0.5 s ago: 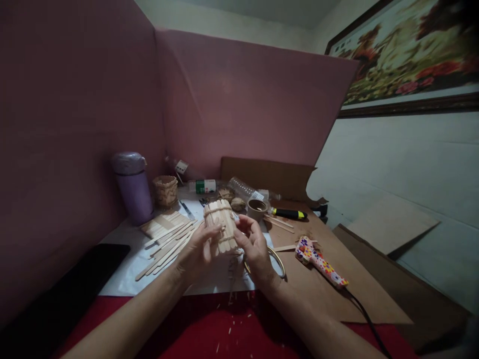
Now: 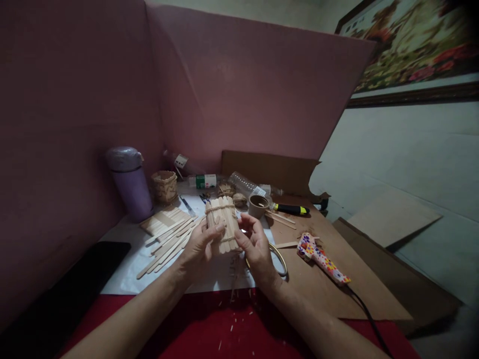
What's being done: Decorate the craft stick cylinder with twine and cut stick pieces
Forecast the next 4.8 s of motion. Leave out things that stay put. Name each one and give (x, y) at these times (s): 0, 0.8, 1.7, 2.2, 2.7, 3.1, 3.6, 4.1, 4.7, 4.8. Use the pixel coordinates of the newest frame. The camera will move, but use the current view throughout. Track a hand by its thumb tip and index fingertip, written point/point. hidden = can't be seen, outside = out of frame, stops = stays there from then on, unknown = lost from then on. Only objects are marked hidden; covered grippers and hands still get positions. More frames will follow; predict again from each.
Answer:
craft stick cylinder with twine bands: (223, 224) (225, 227) (225, 227) (221, 225) (217, 227) (216, 230) (217, 233) (220, 241) (221, 237) (219, 233)
left hand: (227, 225)/(232, 214) (230, 227)/(227, 214) (231, 224)/(228, 214) (216, 216)/(231, 217) (209, 215)/(229, 213) (206, 211)/(229, 218) (209, 215)/(230, 224) (213, 221)/(230, 223) (214, 221)/(231, 225) (211, 217)/(228, 221)
right hand: (236, 229)/(241, 216) (238, 229)/(241, 217) (235, 228)/(239, 219) (249, 221)/(251, 228) (251, 222)/(247, 237) (241, 226)/(247, 238) (245, 234)/(245, 245) (236, 265)/(227, 234) (247, 248)/(240, 229) (250, 235)/(251, 234)

